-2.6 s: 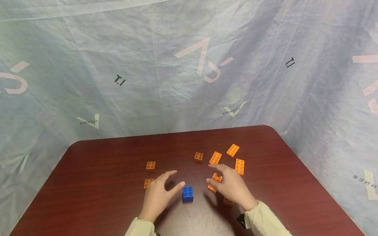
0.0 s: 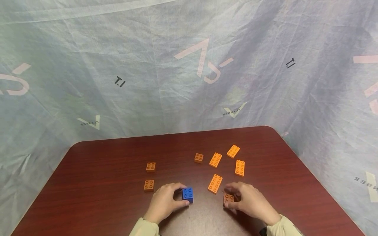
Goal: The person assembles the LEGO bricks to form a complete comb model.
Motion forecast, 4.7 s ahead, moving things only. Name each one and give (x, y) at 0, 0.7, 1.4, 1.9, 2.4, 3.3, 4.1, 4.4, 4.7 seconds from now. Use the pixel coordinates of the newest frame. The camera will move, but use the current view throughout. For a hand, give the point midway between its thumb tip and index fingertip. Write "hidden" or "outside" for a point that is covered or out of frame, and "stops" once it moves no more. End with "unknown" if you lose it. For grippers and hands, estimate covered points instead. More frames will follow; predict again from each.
small square orange-brown LEGO brick: (229, 199) (229, 199) (228, 199) (228, 196) (226, 191) (217, 182) (203, 180) (198, 181) (194, 183)
right hand: (224, 198) (225, 201) (227, 204) (226, 199) (224, 194) (214, 183) (200, 182) (195, 183) (191, 186)

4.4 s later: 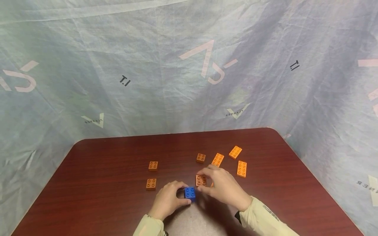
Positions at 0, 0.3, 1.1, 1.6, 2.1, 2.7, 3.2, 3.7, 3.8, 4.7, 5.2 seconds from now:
small square orange-brown LEGO brick: (201, 180) (196, 183) (191, 187) (190, 190) stops
right hand: (198, 182) (194, 186) (189, 190) (187, 192) (187, 192) (188, 191) (189, 191) (189, 192) (190, 192) (189, 193) (193, 187)

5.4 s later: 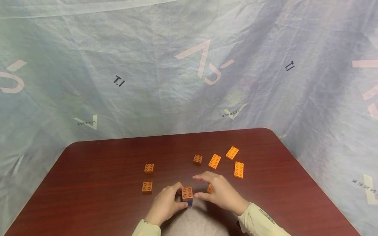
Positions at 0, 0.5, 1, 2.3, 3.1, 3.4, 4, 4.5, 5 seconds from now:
flat rectangular orange LEGO plate: (211, 187) (211, 187) (211, 187) (214, 187) (214, 187) (213, 185) (211, 182) (201, 186) (196, 188)
right hand: (194, 187) (209, 181) (218, 178) (215, 187) (214, 187) (213, 186) (210, 183) (201, 185) (197, 189)

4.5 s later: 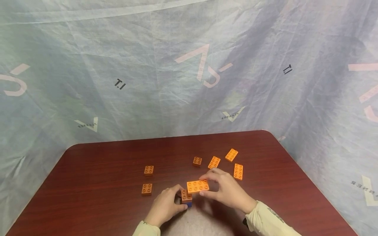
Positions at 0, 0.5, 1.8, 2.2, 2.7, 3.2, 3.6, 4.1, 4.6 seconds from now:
flat rectangular orange LEGO plate: (198, 186) (194, 189) (191, 191) stops
right hand: (200, 187) (196, 190) (193, 194) (188, 196) stops

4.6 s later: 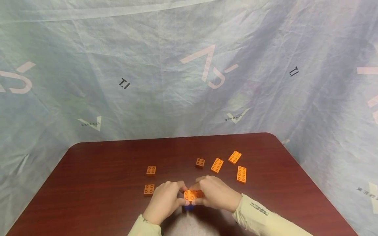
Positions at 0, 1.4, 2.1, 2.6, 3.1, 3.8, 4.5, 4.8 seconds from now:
small square orange-brown LEGO brick: (149, 189) (149, 189) (149, 189) (149, 189) (149, 189) (149, 190) (152, 189) (157, 185)
left hand: (188, 200) (189, 200) (170, 190) (158, 182) (152, 185) (151, 191) (153, 191) (157, 187)

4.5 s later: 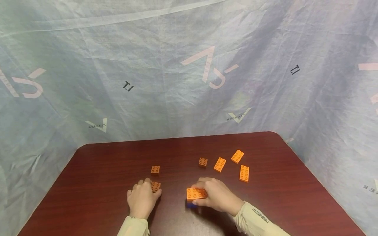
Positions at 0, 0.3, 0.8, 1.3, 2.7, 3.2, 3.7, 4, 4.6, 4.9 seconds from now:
small square orange-brown LEGO brick: (155, 187) (160, 183) (172, 182) (183, 186) (192, 191) stops
left hand: (156, 189) (161, 185) (173, 184) (184, 189) (195, 196) (194, 195) (194, 195) (196, 193) (194, 195) (194, 196)

